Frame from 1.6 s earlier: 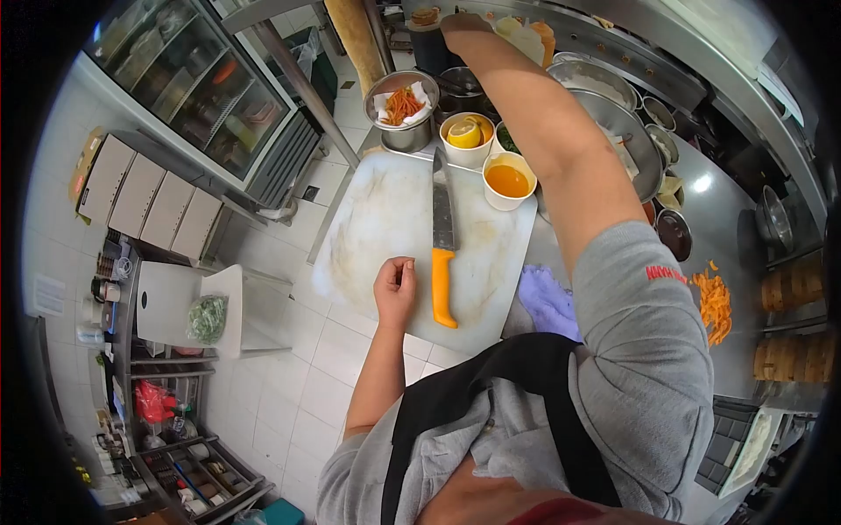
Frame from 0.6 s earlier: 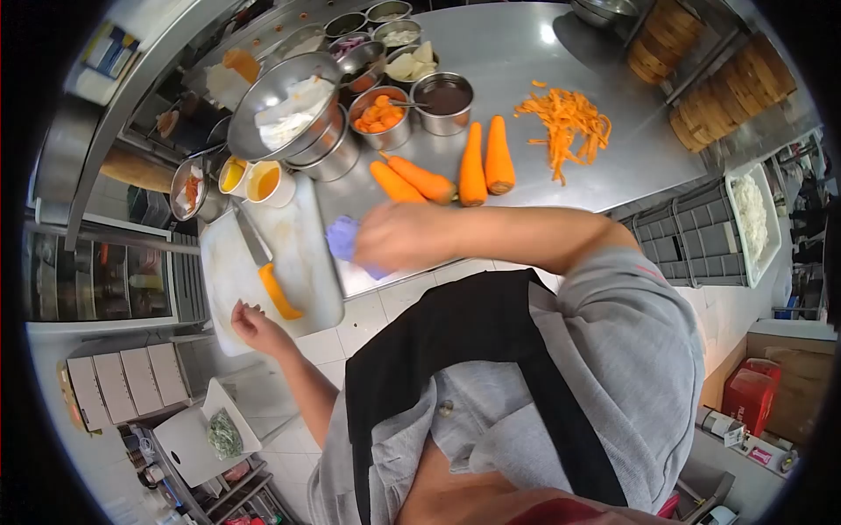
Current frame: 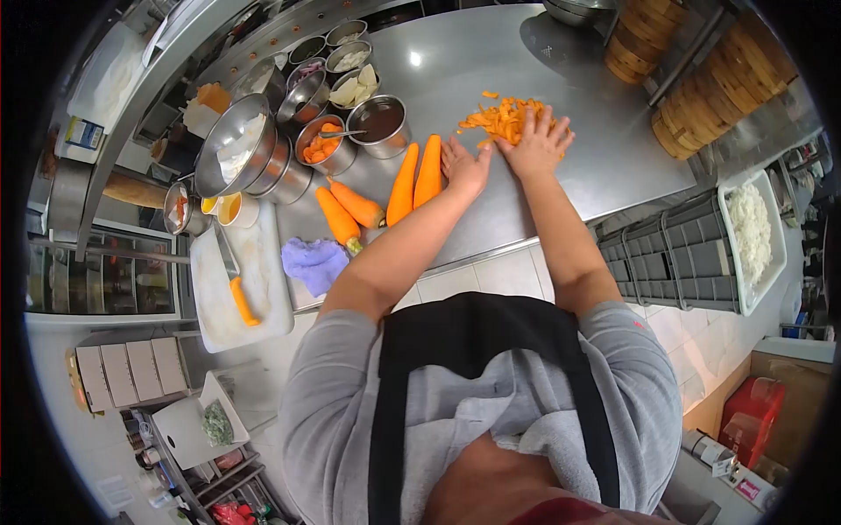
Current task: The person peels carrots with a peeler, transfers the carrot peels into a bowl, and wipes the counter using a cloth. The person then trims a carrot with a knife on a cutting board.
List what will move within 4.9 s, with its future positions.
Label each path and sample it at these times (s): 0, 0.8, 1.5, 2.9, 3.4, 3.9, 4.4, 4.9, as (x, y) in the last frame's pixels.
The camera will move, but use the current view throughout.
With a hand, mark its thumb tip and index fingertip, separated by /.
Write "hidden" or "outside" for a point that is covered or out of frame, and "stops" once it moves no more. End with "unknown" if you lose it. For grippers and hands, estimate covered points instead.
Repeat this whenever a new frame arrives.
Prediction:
pile of carrot peels: (507, 118) (515, 150) (399, 156) (240, 156) stops
left hand: (489, 146)/(448, 136) (508, 123)/(504, 115) (350, 110)/(366, 102) (224, 113)/(217, 106) (314, 82)/(317, 72) (368, 203)/(372, 193) (177, 174)/(190, 151) (173, 125)/(192, 114)
right hand: (503, 139)/(534, 106) (516, 123)/(513, 113) (381, 110)/(379, 104) (473, 88)/(479, 92) (503, 200)/(496, 185) (480, 164)/(482, 165) (207, 139)/(208, 135) (196, 140)/(210, 132)

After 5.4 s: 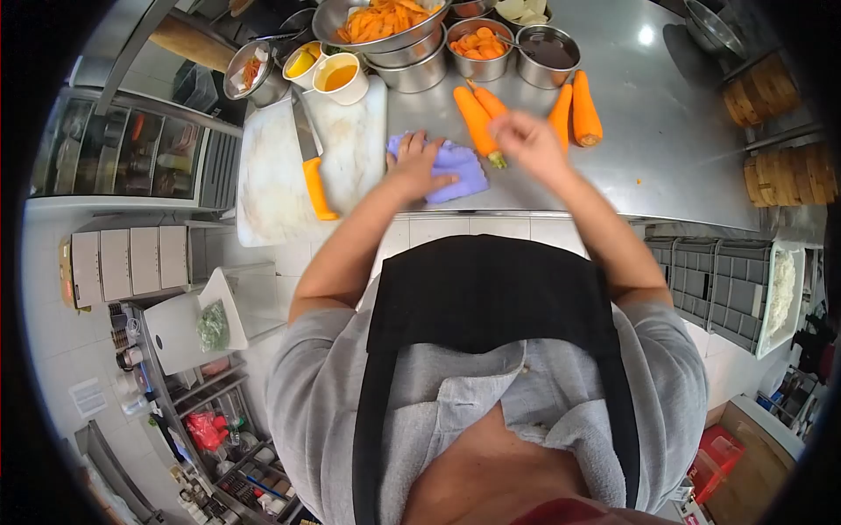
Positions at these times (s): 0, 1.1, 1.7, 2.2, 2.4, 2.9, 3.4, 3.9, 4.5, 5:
purple cloth: (444, 169) (712, 187) (622, 107) (628, 212) (624, 164) (423, 102) (430, 126) (368, 191) (426, 133) (453, 161)
left hand: (459, 180)/(445, 140) (436, 176)/(431, 153) (438, 167)/(428, 145) (447, 174)/(455, 158) (461, 190)/(477, 176) (381, 198)/(386, 183) (349, 201)/(358, 182) (352, 142)/(383, 137) (367, 184)/(370, 159) (402, 142)/(401, 118)
right hand: (493, 134)/(488, 127) (713, 182)/(725, 177) (631, 119)/(611, 101) (649, 218)/(634, 207) (621, 191)/(615, 165) (427, 127)/(413, 109) (430, 142)/(411, 125) (379, 218)/(348, 209) (410, 149)/(398, 131) (429, 182)/(412, 175)

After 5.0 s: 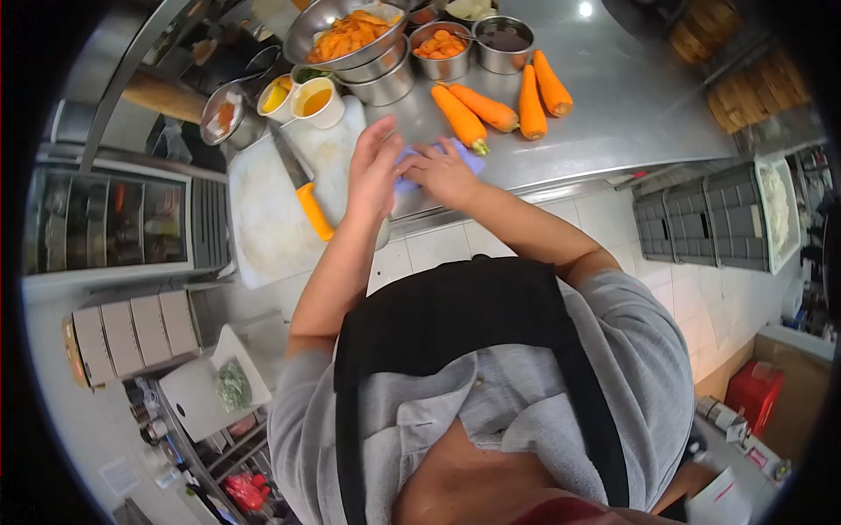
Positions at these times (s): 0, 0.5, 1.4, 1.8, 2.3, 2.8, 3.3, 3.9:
peeled carrot with green stem: (460, 118) (461, 119) (259, 220) (273, 203) (273, 210) (271, 208) (270, 203) (262, 218)
knife with orange handle: (302, 182) (302, 182) (301, 180) (327, 185) (316, 205) (308, 205) (309, 201) (315, 170)
left hand: (396, 140)/(389, 119) (466, 130)/(480, 121) (261, 205)/(248, 190) (286, 195)/(275, 187) (280, 187)/(274, 198) (279, 188)/(274, 199) (279, 188)/(273, 197) (317, 185)/(310, 174)
right hand: (425, 180)/(407, 177) (446, 228)/(433, 226) (297, 210)/(295, 177) (329, 209)/(334, 193) (341, 239)/(316, 205) (340, 242)/(306, 209) (337, 231)/(303, 202) (327, 204)/(328, 195)

